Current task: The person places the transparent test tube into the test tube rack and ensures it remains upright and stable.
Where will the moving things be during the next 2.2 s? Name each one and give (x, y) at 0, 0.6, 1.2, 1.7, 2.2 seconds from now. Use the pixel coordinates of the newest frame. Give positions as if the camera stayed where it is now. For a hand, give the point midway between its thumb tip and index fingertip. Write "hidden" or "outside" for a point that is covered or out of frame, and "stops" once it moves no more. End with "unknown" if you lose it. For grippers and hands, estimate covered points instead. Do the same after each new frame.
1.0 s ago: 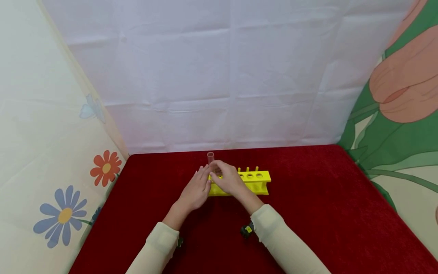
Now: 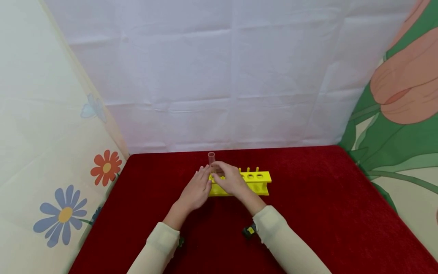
right hand: (220, 170) (231, 168) (242, 170) (255, 170) (269, 171)

